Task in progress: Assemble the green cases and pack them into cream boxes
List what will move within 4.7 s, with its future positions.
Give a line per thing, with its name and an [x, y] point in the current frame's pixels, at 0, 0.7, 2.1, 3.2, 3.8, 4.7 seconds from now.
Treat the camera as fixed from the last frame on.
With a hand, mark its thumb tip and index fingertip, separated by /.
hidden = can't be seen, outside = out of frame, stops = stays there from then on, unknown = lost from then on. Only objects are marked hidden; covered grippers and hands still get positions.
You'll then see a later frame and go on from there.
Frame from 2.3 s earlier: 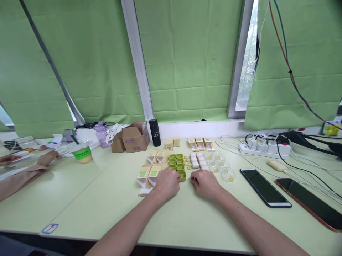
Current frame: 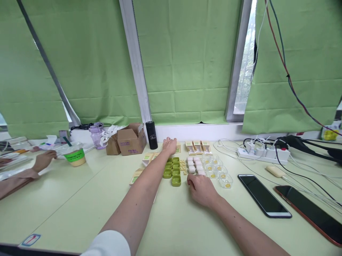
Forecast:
cream cardboard box: [178, 147] [190, 170] [191, 184] [193, 182] [188, 174] [186, 174]
left hand: [177, 149]/[176, 144] [186, 169]/[185, 162] [180, 180]/[186, 174] [192, 189]/[188, 176] [186, 180]/[184, 168] [185, 181]/[192, 178]
right hand: [193, 184]/[190, 186] [204, 166]/[202, 168] [203, 179]/[197, 173] [203, 173]/[199, 169] [199, 177]/[197, 166] [194, 184]/[193, 168]

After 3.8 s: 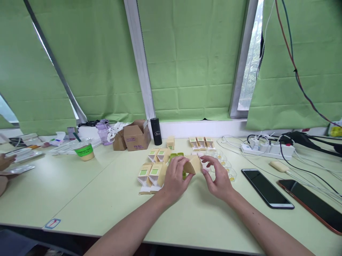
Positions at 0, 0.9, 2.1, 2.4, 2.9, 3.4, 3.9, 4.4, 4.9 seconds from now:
left hand: [192, 172]/[190, 160] [190, 173]/[197, 171] [195, 178]/[196, 164] [194, 177]/[194, 159] [192, 177]/[193, 159] [190, 174]/[189, 158] [190, 176]/[191, 159] [193, 177]/[197, 162] [191, 174]/[193, 160]
right hand: [204, 170]/[203, 159] [200, 176]/[198, 161] [214, 161]/[212, 153] [215, 162]/[210, 156] [207, 170]/[196, 164] [204, 171]/[199, 168] [201, 174]/[195, 166] [198, 169]/[199, 173] [202, 164]/[203, 167]

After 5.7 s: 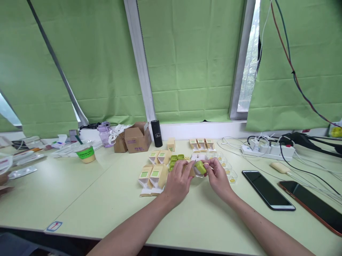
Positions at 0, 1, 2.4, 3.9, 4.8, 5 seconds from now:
cream cardboard box: [193, 170] [193, 166] [182, 160] [183, 160] stops
green case lid: [200, 168] [202, 173] [209, 184] [206, 181] [203, 184] [203, 184]
clear plastic case base: [197, 171] [200, 176] [208, 188] [205, 187] [202, 189] [202, 189]
left hand: [191, 175]/[194, 161] [189, 173]/[193, 161] [183, 164]/[178, 151] [178, 160]/[179, 154] [180, 160]/[180, 156] [180, 161]/[181, 156]
right hand: [204, 163]/[205, 167] [204, 165]/[206, 170] [204, 175]/[211, 179] [204, 176]/[203, 179] [206, 183]/[201, 181] [205, 185]/[201, 183]

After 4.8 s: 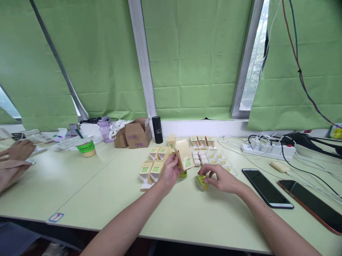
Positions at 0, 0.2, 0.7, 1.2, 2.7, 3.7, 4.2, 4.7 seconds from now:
cream cardboard box: [184, 155] [185, 157] [187, 159] [189, 153] [192, 152] [192, 151] [194, 152] [194, 154]
left hand: [180, 157]/[181, 152] [181, 158]/[182, 153] [184, 158]/[185, 153] [181, 154]/[181, 149] [191, 163]/[187, 151] [187, 158]/[185, 153] [190, 158]/[186, 152] [187, 155]/[186, 156]
right hand: [206, 180]/[201, 177] [205, 182]/[201, 179] [199, 168]/[196, 163] [192, 153]/[192, 155] [197, 153]/[196, 157] [196, 155]/[193, 152] stops

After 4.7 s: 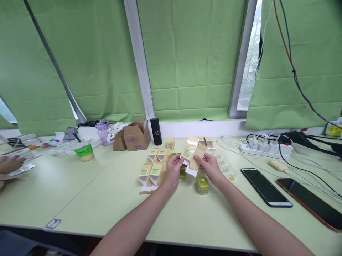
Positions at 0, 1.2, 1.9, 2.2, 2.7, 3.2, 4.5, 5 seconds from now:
cream cardboard box: [192, 155] [195, 157] [195, 156] [192, 149] [180, 141] [183, 140] [186, 141] [185, 143]
left hand: [186, 157]/[185, 157] [185, 162]/[191, 162] [188, 163]/[192, 161] [186, 155]/[185, 154] [178, 139]/[176, 145] [183, 139]/[181, 142] [189, 142]/[186, 140] [198, 169]/[200, 163]
right hand: [194, 156]/[193, 153] [196, 157]/[197, 150] [197, 156]/[198, 151] [196, 155]/[200, 153] [195, 156]/[197, 156] [196, 156]/[197, 156] [197, 155]/[198, 155] [202, 155]/[201, 156]

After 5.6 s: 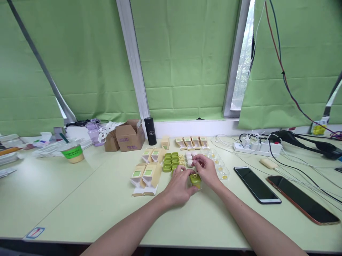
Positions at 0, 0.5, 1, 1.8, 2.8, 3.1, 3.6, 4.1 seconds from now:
green case lid: [195, 178] [184, 162] [186, 162] [187, 159] [182, 165] [182, 165] [175, 158] [173, 158]
clear plastic case base: [196, 185] [186, 167] [186, 167] [189, 162] [186, 166] [186, 166] [186, 167] [198, 164]
left hand: [198, 189]/[197, 177] [187, 165]/[181, 158] [179, 160]/[182, 158] [178, 160]/[180, 158] [178, 162]/[180, 164] [178, 162]/[180, 165] [171, 155]/[171, 157] [170, 154]/[169, 158]
right hand: [192, 160]/[192, 161] [190, 162]/[188, 160] [191, 163]/[189, 159] [192, 162]/[194, 155] [183, 172]/[185, 157] [183, 172]/[185, 157] [184, 171]/[186, 157] [195, 165]/[194, 165]

